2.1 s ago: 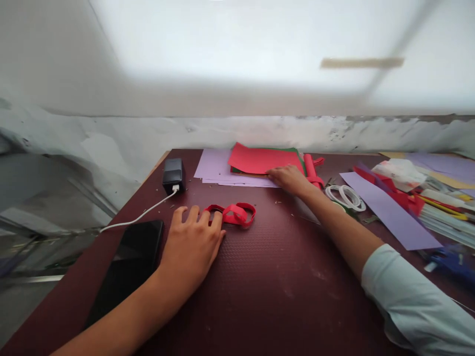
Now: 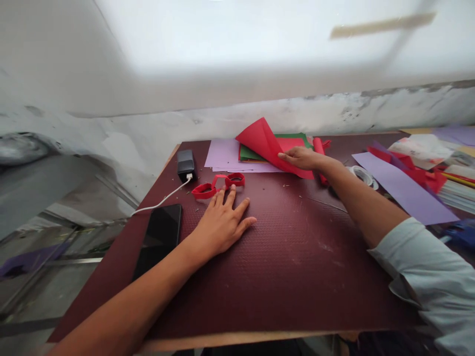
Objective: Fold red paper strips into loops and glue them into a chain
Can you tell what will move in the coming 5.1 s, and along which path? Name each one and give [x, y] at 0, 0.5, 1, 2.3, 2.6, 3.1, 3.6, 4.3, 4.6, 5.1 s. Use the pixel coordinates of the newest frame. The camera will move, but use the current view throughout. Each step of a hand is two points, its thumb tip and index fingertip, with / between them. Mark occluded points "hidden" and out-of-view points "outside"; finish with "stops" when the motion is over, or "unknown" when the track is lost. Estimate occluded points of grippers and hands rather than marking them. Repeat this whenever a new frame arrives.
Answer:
red paper sheet: [269, 146] [262, 99] [292, 229] [298, 255] [319, 280] [299, 261] [297, 266] [301, 266] [296, 262] [295, 268]
left hand: [253, 222]/[247, 201] [264, 236]/[262, 213] [254, 239]/[265, 241] [282, 312]/[306, 297] [261, 355]/[266, 303] [272, 297]/[274, 269] [276, 312]/[266, 271] [263, 296]/[274, 261] [262, 295]/[271, 262] unknown
right hand: [276, 156]/[290, 164] [304, 102]/[293, 108] [348, 257]/[316, 256] [393, 321]/[360, 302] [376, 273]/[366, 277] unknown

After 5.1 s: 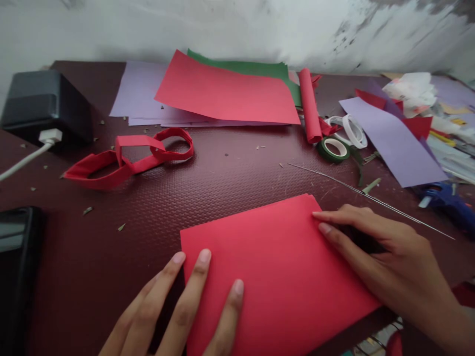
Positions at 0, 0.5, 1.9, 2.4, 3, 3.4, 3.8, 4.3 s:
red paper sheet: [271, 277] [277, 279] [278, 279] [270, 277] [269, 278] [276, 280] [288, 272] [281, 276]
right hand: [323, 226]/[310, 217] [322, 232]/[312, 216] [321, 231]/[310, 219] [321, 222]/[308, 219] [320, 222]/[307, 217] [339, 233]/[326, 213] [264, 348]/[245, 319] [240, 343]/[233, 289]

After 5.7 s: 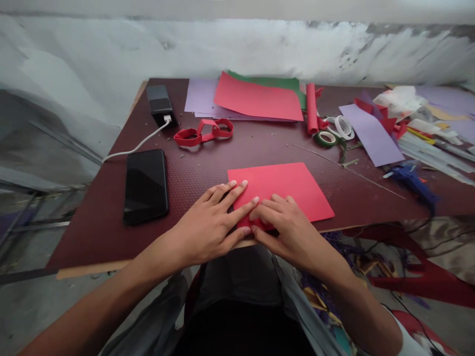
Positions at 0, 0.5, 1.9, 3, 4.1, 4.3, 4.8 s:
left hand: [249, 229]/[252, 201] [249, 228]/[255, 201] [245, 235]/[256, 202] [239, 231]/[257, 201] [237, 230]/[256, 201] [239, 233]/[254, 206] [247, 234]/[255, 224]
right hand: [253, 225]/[257, 229] [277, 223]/[271, 224] [261, 225]/[263, 225] [293, 222]/[299, 220] [339, 203]/[343, 199] [290, 238]/[284, 205] [289, 228]/[278, 212]

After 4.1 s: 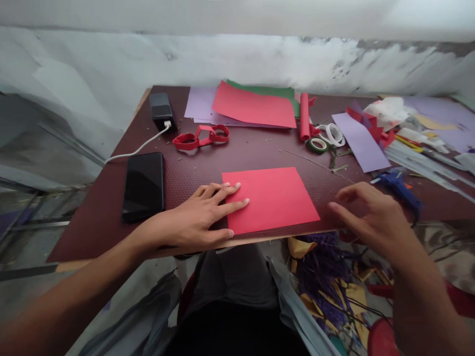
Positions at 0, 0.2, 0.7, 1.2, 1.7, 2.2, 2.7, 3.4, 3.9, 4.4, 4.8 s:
red paper sheet: [269, 199] [266, 196] [266, 196] [263, 185] [262, 167] [240, 168] [253, 170] [247, 159] [245, 163] [249, 165] [247, 159]
left hand: [229, 230]/[248, 202] [231, 233]/[246, 208] [238, 234]/[246, 224] [245, 200]/[242, 205] [225, 122]/[213, 136] [209, 141]/[204, 147] [225, 148]/[227, 150] [210, 138]/[213, 141] [220, 145]/[222, 146] [218, 143]/[222, 146] [211, 136]/[214, 140]
right hand: [326, 206]/[330, 203] [279, 239]/[274, 207] [279, 229]/[269, 214] [263, 202]/[258, 203] [238, 129]/[253, 137] [274, 131]/[279, 134] [228, 144]/[230, 148] [272, 129]/[274, 132] [223, 141]/[227, 144] [239, 139]/[240, 143] [262, 131]/[262, 134]

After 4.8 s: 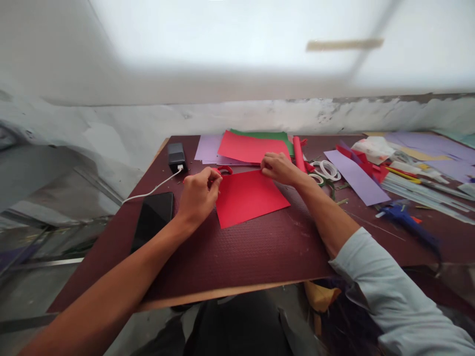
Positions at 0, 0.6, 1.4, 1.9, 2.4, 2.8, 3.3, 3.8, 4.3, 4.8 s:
red paper sheet: [251, 196] [249, 203] [246, 198] [245, 192] [246, 202] [245, 196] [243, 188] [245, 203] [244, 195] [245, 185]
left hand: [219, 179]/[221, 182] [227, 184]/[229, 186] [218, 175]/[219, 178] [216, 174]/[216, 177] [228, 184]/[230, 186] [218, 175]/[219, 178] [214, 171]/[214, 174] [229, 182]/[232, 185] [221, 174]/[222, 179] [213, 170]/[213, 172]
right hand: [264, 170]/[264, 172] [238, 183]/[237, 184] [255, 175]/[256, 178] [273, 159]/[272, 163] [232, 183]/[234, 186] [252, 172]/[253, 176] [274, 159]/[274, 162] [233, 181]/[235, 185] [250, 170]/[251, 173] [271, 162]/[271, 165]

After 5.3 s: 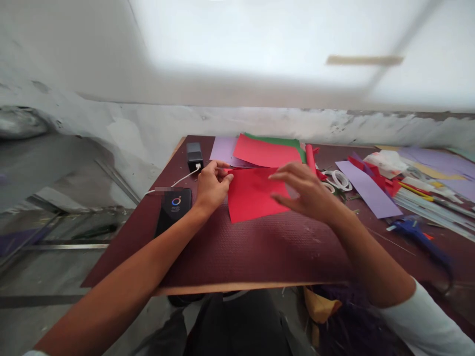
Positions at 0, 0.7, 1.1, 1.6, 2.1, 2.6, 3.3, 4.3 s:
red paper sheet: [254, 194] [249, 196] [267, 200] [277, 216] [261, 237] [253, 244] [256, 242] [258, 237]
left hand: [231, 176]/[230, 169] [234, 173]/[227, 174] [240, 173]/[237, 174] [244, 193]/[247, 187] [236, 202]/[238, 206] [241, 199]/[241, 203] [249, 193]/[247, 202] [251, 193]/[244, 198]
right hand: [273, 194]/[269, 183] [261, 210]/[257, 208] [295, 164]/[292, 169] [300, 165]/[305, 172] [258, 195]/[251, 189] [249, 197]/[251, 202] [249, 195]/[251, 200] [260, 189]/[267, 193]

